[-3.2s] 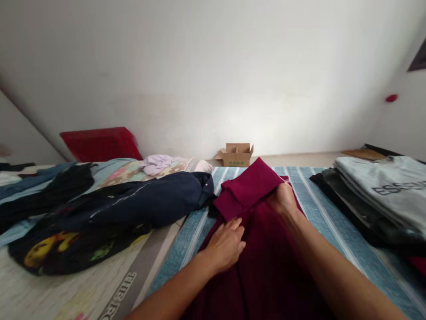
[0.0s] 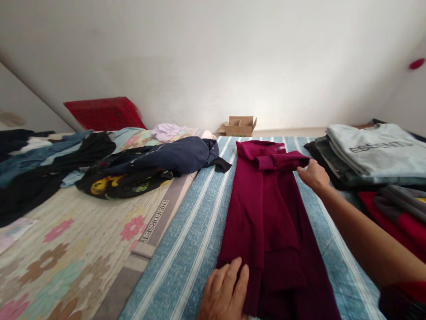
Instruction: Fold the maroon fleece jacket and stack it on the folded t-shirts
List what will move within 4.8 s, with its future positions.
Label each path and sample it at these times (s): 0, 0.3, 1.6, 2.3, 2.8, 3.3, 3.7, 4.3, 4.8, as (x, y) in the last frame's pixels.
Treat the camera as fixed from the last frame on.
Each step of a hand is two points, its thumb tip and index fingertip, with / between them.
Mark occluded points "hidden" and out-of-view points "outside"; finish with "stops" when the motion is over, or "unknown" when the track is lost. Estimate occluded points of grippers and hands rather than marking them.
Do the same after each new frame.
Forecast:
maroon fleece jacket: (268, 218) (266, 209) stops
left hand: (234, 297)/(247, 271) (236, 303)/(246, 279) (238, 265)/(247, 255) (248, 236)/(248, 218) (260, 221)/(255, 205) (258, 222)/(257, 212) (244, 209)/(249, 211) (242, 200)/(243, 204) (245, 201)/(245, 205)
right hand: (295, 169)/(298, 165) (270, 213)/(266, 210) (253, 280)/(245, 268) (254, 279)/(248, 272) (260, 282)/(249, 273) (262, 221)/(259, 228) (252, 211)/(251, 197) stops

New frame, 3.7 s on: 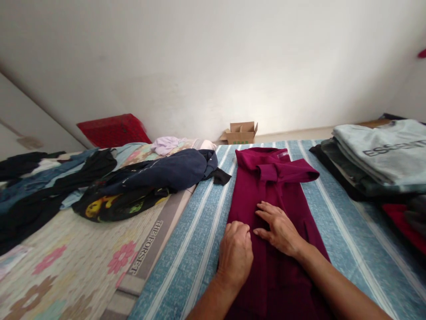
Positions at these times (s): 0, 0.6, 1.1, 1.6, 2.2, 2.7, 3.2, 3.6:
left hand: (245, 232)/(252, 233) (243, 219)/(245, 224) (247, 220)/(247, 224) (237, 212)/(241, 218) (239, 208)/(241, 214) (241, 209)/(242, 211) (231, 207)/(233, 212) (245, 217)/(245, 222)

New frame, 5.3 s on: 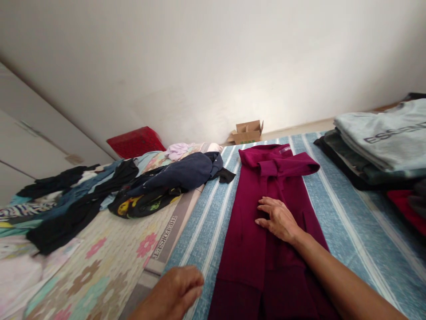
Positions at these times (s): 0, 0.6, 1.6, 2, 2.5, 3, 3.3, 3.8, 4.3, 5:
left hand: (206, 274)/(205, 291) (248, 211)/(248, 216) (232, 215)/(233, 221) (186, 313)/outside unknown
right hand: (258, 221)/(256, 209) (257, 221)/(256, 209) (257, 220)/(257, 209) (258, 221)/(258, 210) (257, 221)/(257, 210) (255, 221)/(255, 210) (254, 220)/(254, 210) (257, 224)/(256, 216) (240, 152)/(243, 153) (246, 153)/(251, 153)

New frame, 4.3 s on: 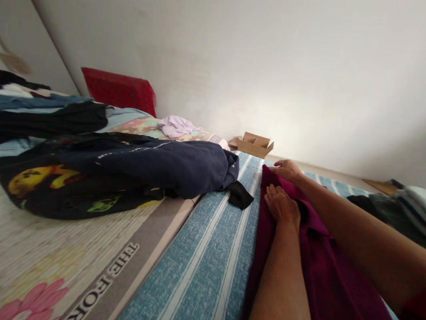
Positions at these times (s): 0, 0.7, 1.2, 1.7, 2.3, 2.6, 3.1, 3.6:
left hand: (280, 196)/(280, 188) (284, 193)/(280, 183) (290, 196)/(282, 186) (289, 194)/(283, 187) (290, 193)/(283, 188) (291, 194)/(284, 189) (290, 197)/(282, 185) (293, 199)/(284, 186)
right hand: (270, 169)/(272, 172) (271, 172)/(277, 175) (275, 170)/(280, 179) unknown

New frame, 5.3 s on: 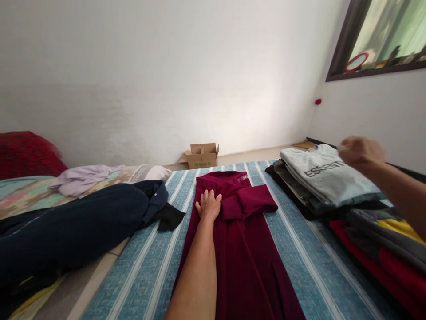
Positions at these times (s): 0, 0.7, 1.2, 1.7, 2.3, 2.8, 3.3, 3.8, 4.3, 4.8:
left hand: (218, 195)/(212, 191) (216, 194)/(212, 191) (219, 196)/(212, 191) (216, 195)/(212, 191) (210, 197)/(211, 192) (205, 202)/(208, 193) (210, 204)/(212, 196) (213, 211)/(212, 209) (225, 225)/(217, 219) (224, 224)/(218, 221)

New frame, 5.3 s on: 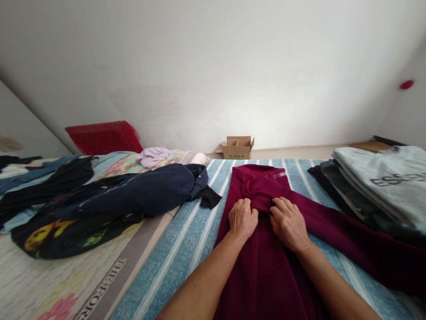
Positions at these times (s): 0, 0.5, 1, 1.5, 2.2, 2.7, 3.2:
left hand: (250, 209)/(250, 208) (249, 207)/(249, 207) (249, 208)/(249, 202) (249, 209)/(250, 198) (249, 210)/(256, 202) (248, 210)/(255, 203) (247, 214)/(252, 209)
right hand: (272, 213)/(270, 213) (274, 211)/(271, 211) (271, 212)/(270, 216) (268, 212)/(267, 217) (310, 199)/(316, 199) (335, 204)/(334, 206) (346, 230)/(341, 231)

